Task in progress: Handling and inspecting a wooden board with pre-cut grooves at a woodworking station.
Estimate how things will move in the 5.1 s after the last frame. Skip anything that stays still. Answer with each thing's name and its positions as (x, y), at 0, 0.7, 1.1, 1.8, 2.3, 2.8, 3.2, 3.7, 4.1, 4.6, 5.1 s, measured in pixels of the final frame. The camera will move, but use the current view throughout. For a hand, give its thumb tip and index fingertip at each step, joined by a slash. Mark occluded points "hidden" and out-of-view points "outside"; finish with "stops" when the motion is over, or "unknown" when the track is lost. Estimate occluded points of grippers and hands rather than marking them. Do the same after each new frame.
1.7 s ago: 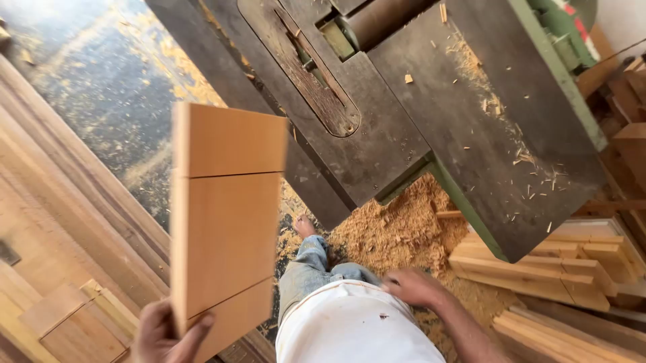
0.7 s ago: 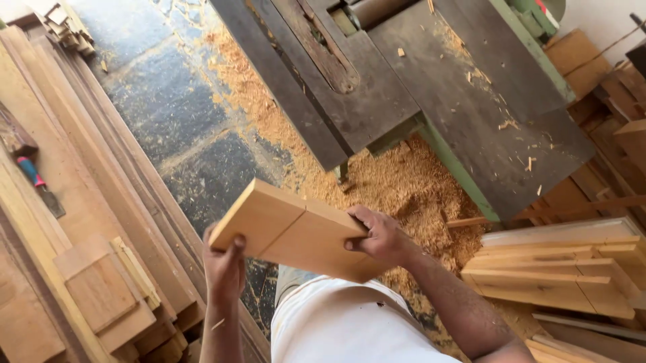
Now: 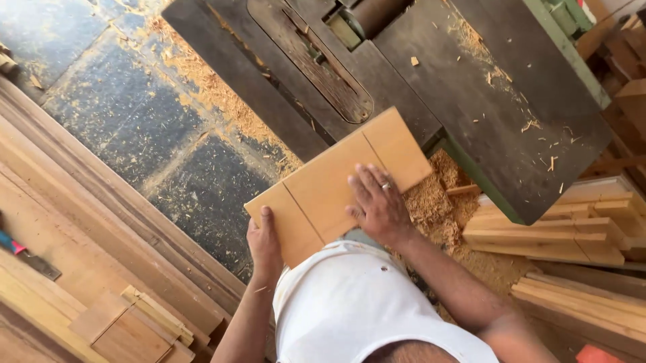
wide pale wooden board with grooves: (338, 188) (355, 138) (340, 112) (321, 91) (307, 78) (293, 62) (284, 51) (276, 42) (248, 71) (360, 151) (345, 105)
left hand: (265, 210)/(272, 209) (291, 159)/(271, 160) (273, 131)/(252, 132) (254, 110)/(236, 116) (239, 97)/(221, 103) (223, 79)/(206, 87) (214, 67)/(196, 76) (206, 58)/(189, 67) (177, 101)/(162, 105) (296, 171)/(279, 169) (291, 142)/(271, 139)
right hand: (346, 208)/(350, 177) (357, 137)/(361, 98) (341, 110)/(348, 69) (322, 88)/(328, 44) (309, 72)/(314, 28) (294, 54)/(298, 10) (285, 44)/outside (276, 34)/outside (248, 67)/(245, 17) (366, 153)/(374, 116) (352, 115)/(356, 81)

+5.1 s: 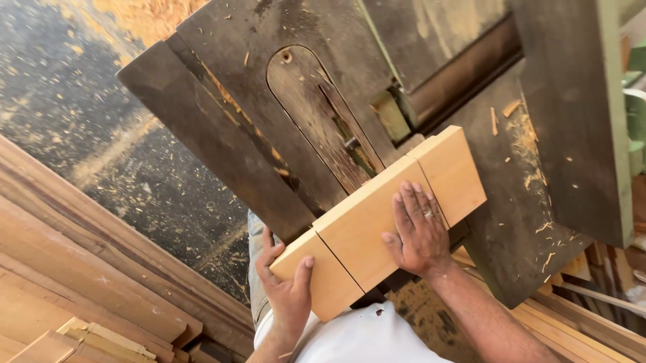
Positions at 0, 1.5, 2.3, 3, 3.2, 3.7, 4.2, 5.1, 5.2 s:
wide pale wooden board with grooves: (378, 222) (344, 171) (324, 142) (315, 136) (311, 131) (287, 236) (390, 234) (380, 194) (383, 199)
left hand: (307, 258)/(280, 247) (252, 197)/(222, 184) (221, 166)/(192, 152) (212, 160)/(187, 150) (208, 158)/(183, 148) (190, 276)/(169, 268) (316, 257)/(291, 246) (310, 232)/(278, 219) (309, 233)/(278, 221)
right hand: (384, 233)/(397, 193) (342, 171)/(360, 117) (322, 145)/(340, 87) (314, 137)/(330, 78) (309, 134)/(324, 74) (284, 254)/(296, 204) (391, 239)/(399, 205) (377, 213)/(392, 169) (378, 214)/(393, 170)

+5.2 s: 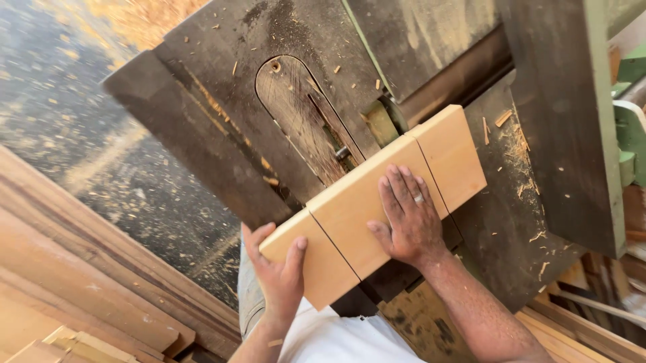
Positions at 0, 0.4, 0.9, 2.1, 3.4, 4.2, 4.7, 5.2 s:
wide pale wooden board with grooves: (376, 207) (379, 210) (367, 193) (331, 141) (295, 351) outside outside outside
left hand: (301, 241)/(269, 228) (291, 233)/(263, 219) (273, 221)/(244, 206) (224, 171)/(193, 159) outside outside outside outside
right hand: (370, 222)/(385, 177) (367, 221)/(383, 175) (357, 210)/(375, 160) (317, 156)/(332, 97) (413, 316)/(401, 271) (445, 343)/(411, 301) (412, 362)/(413, 356) outside/(309, 361)

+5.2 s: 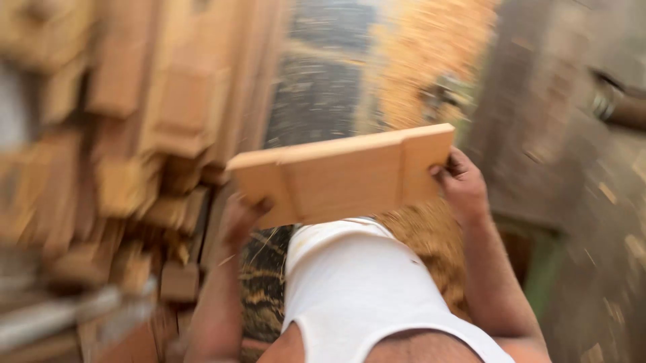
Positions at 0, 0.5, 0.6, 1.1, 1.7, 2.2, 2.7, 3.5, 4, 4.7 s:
wide pale wooden board with grooves: (341, 176) (195, 144) (184, 130) (195, 109) (197, 101) hidden hidden hidden hidden (174, 72)
left hand: (273, 200)/(274, 195) (175, 190)/(180, 184) (167, 173)/(173, 169) (180, 150)/(187, 153) (181, 144)/(185, 151) (255, 179)/(250, 175) (280, 180)/(295, 188) (312, 234)/(324, 222) (314, 251)/(322, 236) (355, 273)/(347, 269)
right hand: (430, 169)/(432, 148) (330, 202)/(335, 188) (331, 199)/(338, 181) (354, 225)/(370, 215) (366, 253)/(385, 247) (320, 281)/(335, 274) (242, 344)/(245, 344) outside outside outside

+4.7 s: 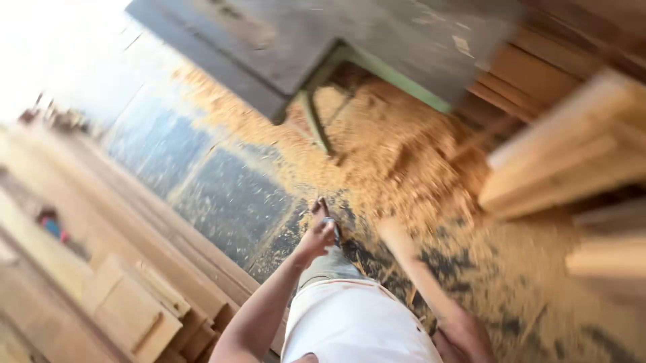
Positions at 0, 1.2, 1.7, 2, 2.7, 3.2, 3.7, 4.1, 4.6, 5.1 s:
narrow reddish wooden board with a dark knot: (419, 272) (254, 54) (227, 26) (207, 12) (193, 0) outside outside outside (157, 13) (225, 12)
left hand: (333, 226)/(334, 233) (230, 121)/(216, 125) (204, 88)/(194, 96) (188, 76)/(180, 84) (174, 66)/(166, 76) (164, 60)/(157, 71) (156, 53)/(150, 65) (151, 51)/(146, 63) (145, 88)/(137, 96) (204, 73)/(196, 82)
right hand: (438, 327)/(439, 298) (280, 87)/(278, 59) (250, 58)/(249, 21) (232, 45)/(231, 8) (215, 33)/outside (204, 25)/outside (197, 20)/outside (190, 15)/outside (181, 47)/(177, 12) (248, 46)/(248, 16)

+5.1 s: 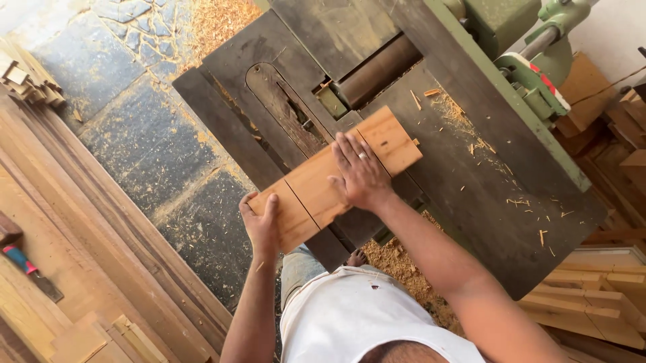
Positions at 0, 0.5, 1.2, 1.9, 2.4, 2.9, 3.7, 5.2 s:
narrow reddish wooden board with a dark knot: (334, 179) (316, 154) (302, 138) (290, 121) (279, 110) (281, 187) (323, 154) (313, 137)
left hand: (273, 196)/(257, 193) (253, 172)/(238, 172) (239, 158)/(225, 158) (227, 142)/(214, 144) (218, 132)/(204, 134) (218, 213)/(203, 209) (280, 191)/(257, 180) (252, 161)/(234, 157)
right hand: (331, 177)/(338, 141) (310, 153)/(316, 115) (294, 135)/(300, 97) (282, 119)/(287, 80) (271, 105)/(274, 68) (270, 185)/(280, 146) (326, 167)/(332, 134) (300, 141)/(305, 103)

